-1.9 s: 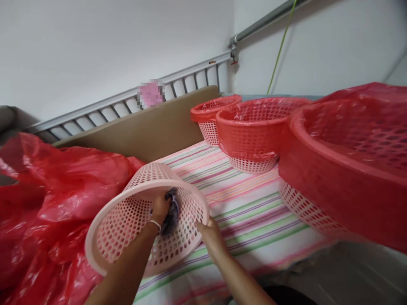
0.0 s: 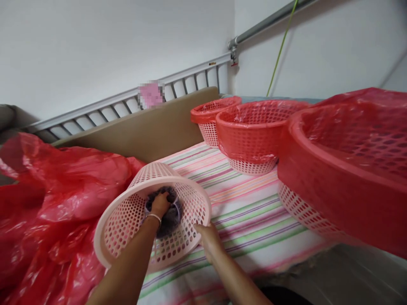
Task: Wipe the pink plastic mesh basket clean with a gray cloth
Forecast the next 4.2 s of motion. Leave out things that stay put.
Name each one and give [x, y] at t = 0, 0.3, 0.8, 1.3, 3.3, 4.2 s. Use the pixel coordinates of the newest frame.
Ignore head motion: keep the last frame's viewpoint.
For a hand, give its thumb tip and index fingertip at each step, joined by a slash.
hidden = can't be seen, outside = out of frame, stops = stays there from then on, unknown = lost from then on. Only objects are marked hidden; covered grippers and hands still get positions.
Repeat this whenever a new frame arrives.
pink plastic mesh basket: [153, 218] [151, 221] [151, 222] [146, 217] hidden [144, 227]
gray cloth: [166, 212] [172, 232] [175, 243] hidden [169, 256] hidden
left hand: [171, 199]/[169, 196] [177, 229]/[179, 216] [177, 231]/[181, 220] unknown

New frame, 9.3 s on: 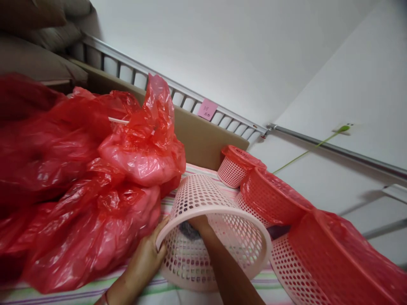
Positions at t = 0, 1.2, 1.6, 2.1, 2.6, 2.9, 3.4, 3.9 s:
pink plastic mesh basket: [211, 233] [210, 230] [210, 234] [209, 232] [209, 232] [209, 236] [201, 229] [206, 226]
gray cloth: hidden hidden [174, 266] [181, 234] [178, 239] [172, 265] [176, 243] [180, 230]
left hand: [161, 244]/[170, 215] [161, 244]/[171, 218] [161, 244]/[169, 218] [160, 244]/[171, 214] [160, 242]/[170, 216] [160, 240]/[170, 217] [150, 239]/[166, 211] [161, 247]/[168, 242]

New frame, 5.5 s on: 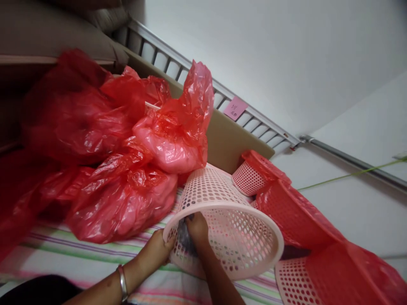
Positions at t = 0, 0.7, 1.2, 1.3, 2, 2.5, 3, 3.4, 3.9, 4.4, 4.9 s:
gray cloth: [185, 235] [189, 240] [191, 234] [192, 233] [190, 231] [189, 230] [194, 221] [183, 240] [184, 244] [184, 250] [184, 257]
left hand: [178, 234]/[179, 240] [171, 229]/[177, 230] [182, 242]/[182, 248] [183, 240]/[182, 246] [172, 224]/[175, 231] [173, 225]/[176, 229] [180, 235]/[179, 246] [183, 234]/[180, 244] [183, 234]/[179, 242] [182, 234]/[182, 243] [182, 232]/[184, 237]

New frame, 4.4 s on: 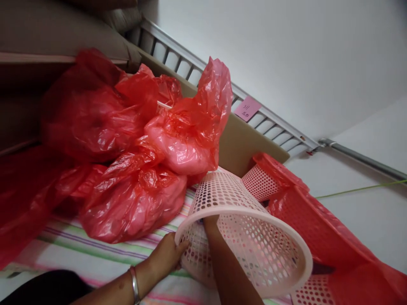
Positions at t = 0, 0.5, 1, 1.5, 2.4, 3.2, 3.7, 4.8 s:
pink plastic mesh basket: [239, 236] [238, 239] [235, 241] [235, 234] [239, 239] [239, 241] [242, 245] [239, 244]
gray cloth: [192, 255] [192, 262] [192, 240] [201, 220] [196, 237] [201, 226] [197, 257] [198, 236]
left hand: [191, 238]/[190, 247] [192, 236]/[193, 242] [185, 226]/[188, 227] [188, 233]/[187, 249] [194, 233]/[195, 241] [193, 240]/[191, 253] [196, 244]/[195, 252] [191, 242]/[192, 249]

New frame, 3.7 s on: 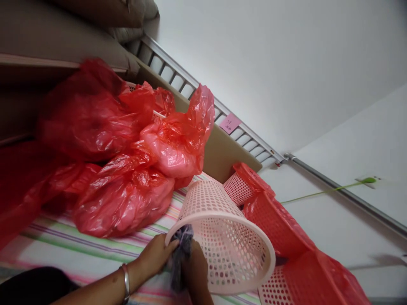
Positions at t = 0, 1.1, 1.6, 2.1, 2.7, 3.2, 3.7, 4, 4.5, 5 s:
gray cloth: [181, 253] [182, 235] hidden hidden [179, 250] [187, 232] [190, 219] [182, 232] [184, 245] hidden
left hand: [181, 238]/[179, 247] [176, 238]/[176, 245] [176, 242]/[180, 244] [175, 234]/[178, 238] [174, 234]/[178, 239] [176, 232]/[177, 238] [178, 235]/[175, 242] [177, 237]/[174, 248] [178, 240]/[179, 247] [176, 235]/[176, 238]
right hand: [183, 251]/[184, 243] [185, 236]/[188, 226] unknown

